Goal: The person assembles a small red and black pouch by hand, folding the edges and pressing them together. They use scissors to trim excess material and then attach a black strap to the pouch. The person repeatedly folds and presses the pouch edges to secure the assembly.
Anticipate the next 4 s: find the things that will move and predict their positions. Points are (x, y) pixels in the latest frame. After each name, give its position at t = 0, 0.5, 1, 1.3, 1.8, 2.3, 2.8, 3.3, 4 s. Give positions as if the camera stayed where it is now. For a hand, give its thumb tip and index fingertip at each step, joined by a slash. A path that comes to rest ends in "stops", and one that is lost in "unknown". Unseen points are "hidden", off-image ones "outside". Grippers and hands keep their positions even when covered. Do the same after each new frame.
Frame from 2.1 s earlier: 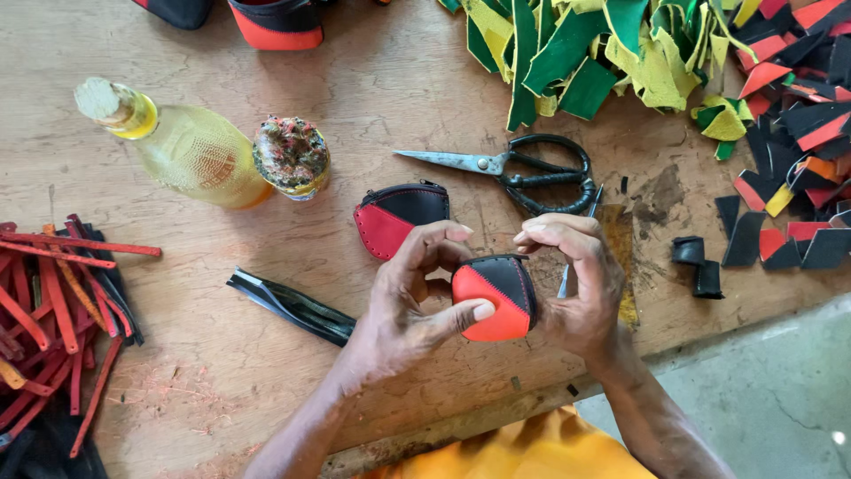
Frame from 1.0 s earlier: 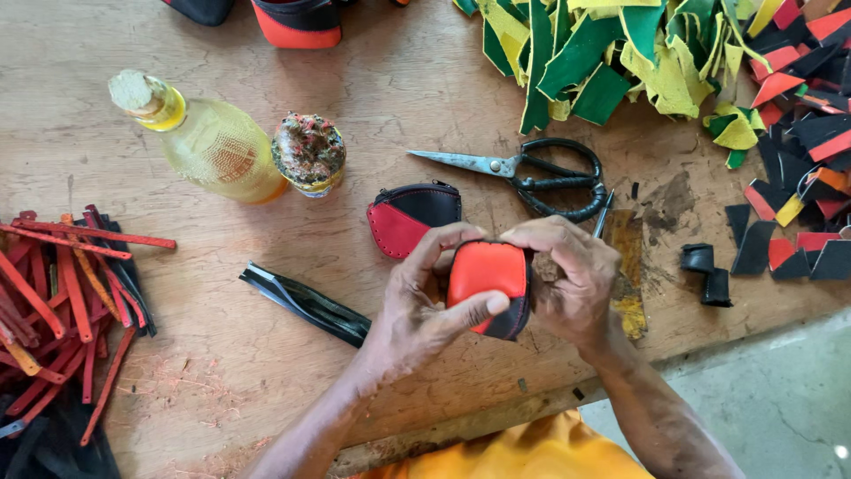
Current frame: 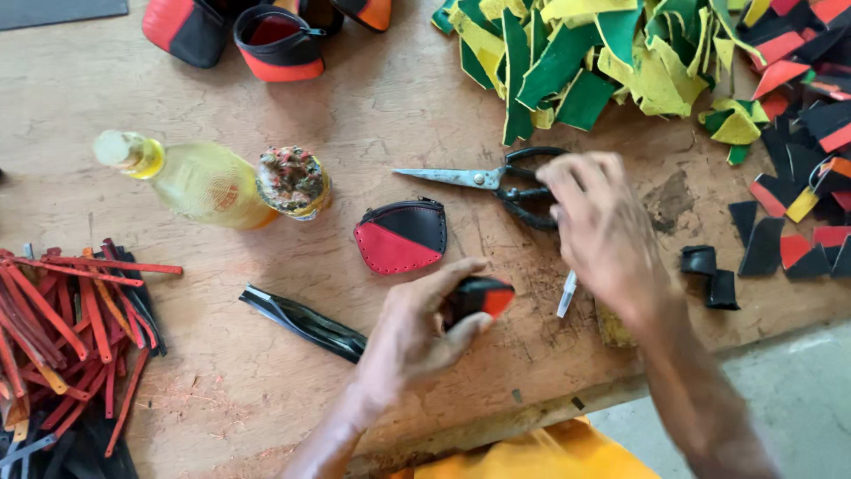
orange-red and black zip pouch: (479, 299) (476, 274) (463, 246) (461, 242) (461, 239) (462, 236) (423, 217) (464, 256) (509, 320)
black-handled scissors: (497, 180) (528, 171) (536, 353) (531, 359) (531, 357) (532, 358) (539, 328) (506, 232) (503, 235)
left hand: (485, 327)/(482, 261) (454, 280)/(457, 243) (439, 260)/(440, 227) (440, 263)/(440, 229) (441, 267)/(442, 235) (445, 271)/(446, 241) (418, 256)/(401, 209) (449, 283)/(448, 237) (450, 307)/(460, 279)
right hand: (549, 213)/(541, 180) (548, 242)/(564, 218) (537, 411)/(556, 396) (529, 413)/(553, 399) (530, 410)/(553, 402) (529, 404)/(554, 404) (523, 377)/(556, 362) (512, 303)/(534, 252) (516, 343)/(522, 298)

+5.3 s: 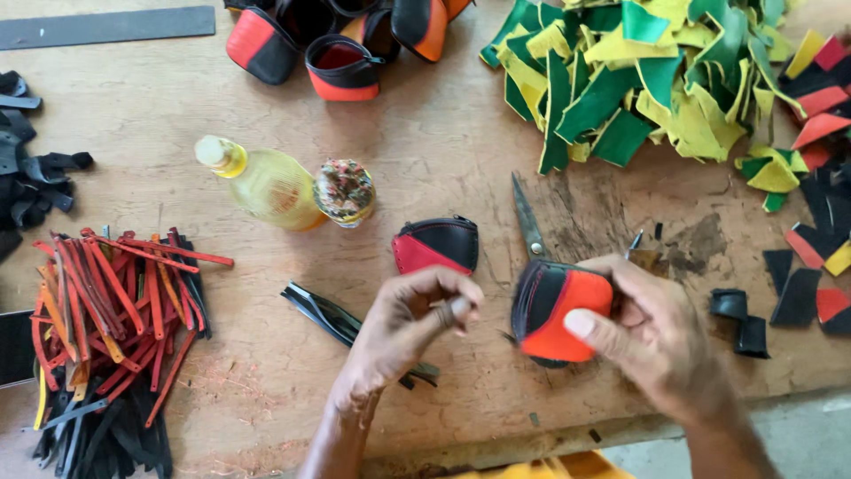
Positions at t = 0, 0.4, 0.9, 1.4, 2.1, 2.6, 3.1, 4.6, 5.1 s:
orange-red and black zip pouch: (561, 311) (419, 53) (336, 14) stops
crimson and black pouch with punched edges: (435, 247) (435, 247) (435, 247) (429, 257) (496, 456) (476, 295) (481, 314) (483, 323) (485, 323)
left hand: (464, 308)/(472, 303) (467, 367)/(492, 357) (445, 383)/(463, 371) (408, 247)/(399, 221) (413, 226)/(407, 205) (479, 294)/(463, 265) (495, 317)/(476, 298) (482, 313)/(485, 288) (479, 331)/(493, 309)
right hand: (568, 324)/(565, 289) (519, 210)/(511, 139) (431, 268)/(417, 202) (448, 276)/(435, 260) (500, 443)/(496, 437) (507, 287)/(505, 268) (519, 280)/(523, 263) (513, 380)/(508, 292) (511, 312)/(503, 296)

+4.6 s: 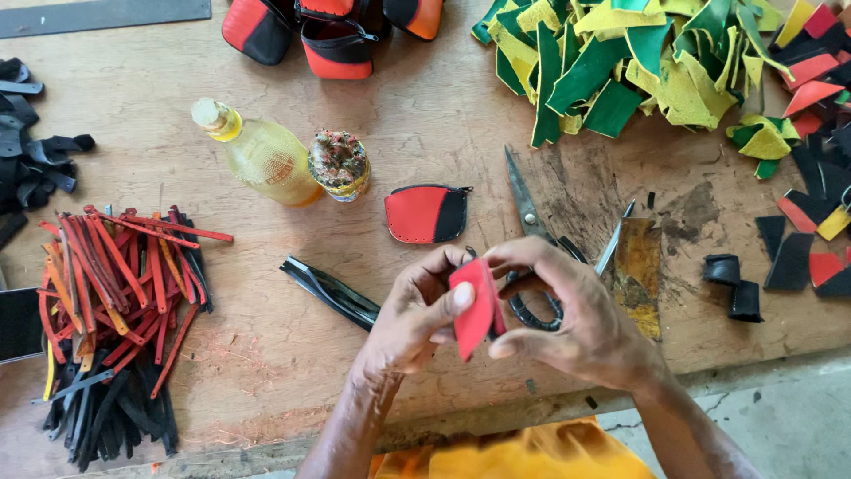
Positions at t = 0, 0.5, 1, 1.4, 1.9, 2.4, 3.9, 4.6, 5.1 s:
crimson and black pouch with punched edges: (476, 306) (479, 307) (490, 295) (480, 254) (474, 243) (479, 245) (472, 245) (462, 258) (453, 259)
left hand: (469, 287)/(474, 268) (468, 307)/(483, 289) (470, 249)/(478, 245) (468, 232)/(432, 198) (473, 268)/(459, 242) (471, 264)/(453, 240) (475, 282)/(480, 260) (475, 283)/(485, 268) (473, 285)/(471, 264)
right hand: (499, 349)/(494, 267) (499, 289)/(491, 274) (495, 283)/(494, 260) (500, 271)/(503, 245) (502, 290)/(506, 294) (502, 267)/(505, 252) (506, 279)/(519, 269) (504, 269)/(497, 259) (498, 264)/(485, 264)

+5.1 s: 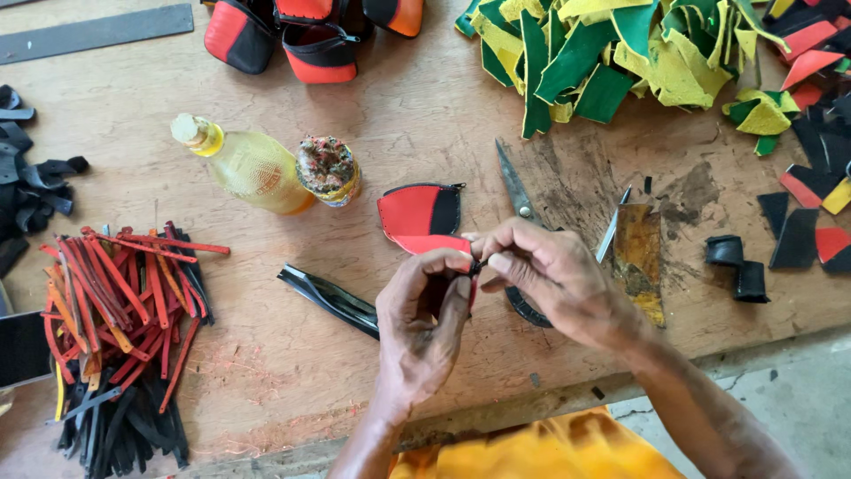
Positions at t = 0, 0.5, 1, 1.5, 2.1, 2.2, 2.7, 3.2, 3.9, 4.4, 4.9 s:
crimson and black pouch with punched edges: (445, 258) (452, 259) (466, 275) (479, 297) (476, 312) (474, 313) (473, 316) (472, 317) (472, 303) stops
left hand: (466, 283)/(463, 263) (464, 281)/(441, 238) (462, 268)/(455, 252) (477, 291)/(463, 251) (466, 303)/(455, 261) (469, 304)/(455, 260) (471, 306)/(456, 267) (464, 308)/(442, 277) (470, 301)/(445, 268) (467, 293)/(437, 260) (465, 313)/(450, 275)
right hand: (490, 261)/(478, 261) (484, 275)/(470, 254) (485, 268)/(475, 254) (495, 285)/(488, 272) (493, 301)/(490, 285) (491, 301)/(489, 288) (492, 310)/(490, 290) (488, 309)/(485, 290) (489, 299)/(486, 279) (482, 294)/(481, 272) (484, 301)/(478, 275)

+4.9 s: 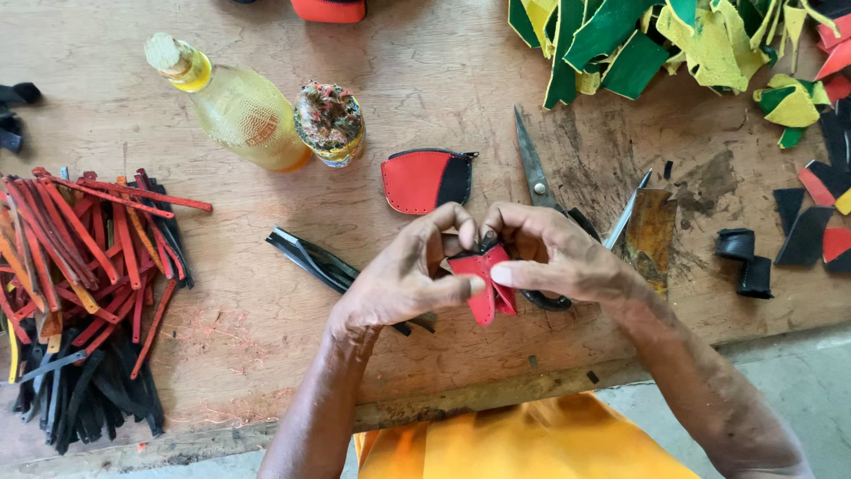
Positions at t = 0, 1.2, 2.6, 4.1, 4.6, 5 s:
crimson and black pouch with punched edges: (484, 281) (483, 281) (477, 271) (502, 281) (485, 281) (488, 284)
left hand: (477, 292)/(462, 250) (476, 294)/(466, 249) (475, 287)/(449, 237) (476, 291)/(489, 251) (481, 268)/(482, 266) (481, 275)/(485, 271)
right hand: (495, 279)/(488, 250) (494, 288)/(483, 252) (495, 292)/(479, 244) (537, 278)/(516, 268) (506, 263)/(505, 270) (510, 261)/(506, 269)

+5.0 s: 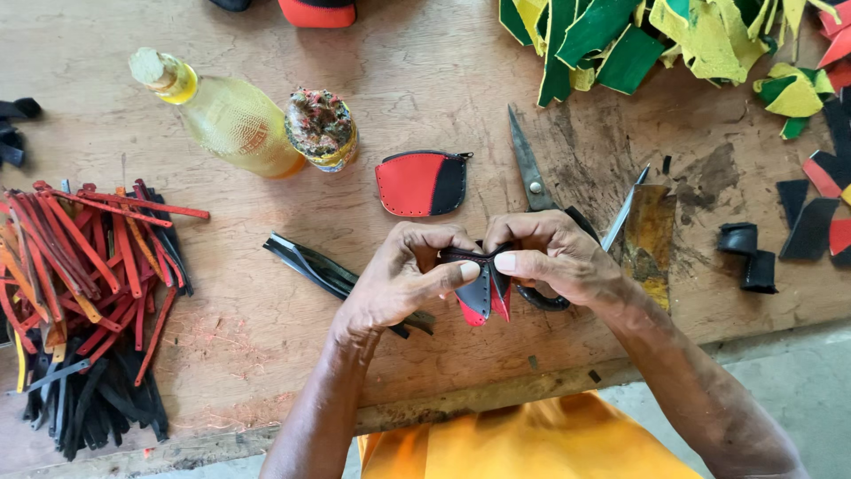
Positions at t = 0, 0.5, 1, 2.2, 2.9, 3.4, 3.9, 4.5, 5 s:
crimson and black pouch with punched edges: (483, 283) (477, 277) (469, 276) (474, 281) (473, 267) stops
left hand: (476, 275)/(480, 271) (472, 266)/(472, 263) (465, 264)/(464, 239) (474, 288)/(453, 247) (472, 266)/(442, 241) (465, 261)/(456, 252) (478, 296)/(468, 254) (475, 292)/(459, 249) (475, 300)/(459, 251)
right hand: (504, 261)/(501, 268) (490, 261)/(493, 265) (481, 260)/(484, 261) (500, 291)/(485, 289) (490, 275)/(487, 274) (481, 272)/(490, 264) (501, 295)/(482, 269) (489, 291)/(476, 268) (493, 287)/(475, 266)

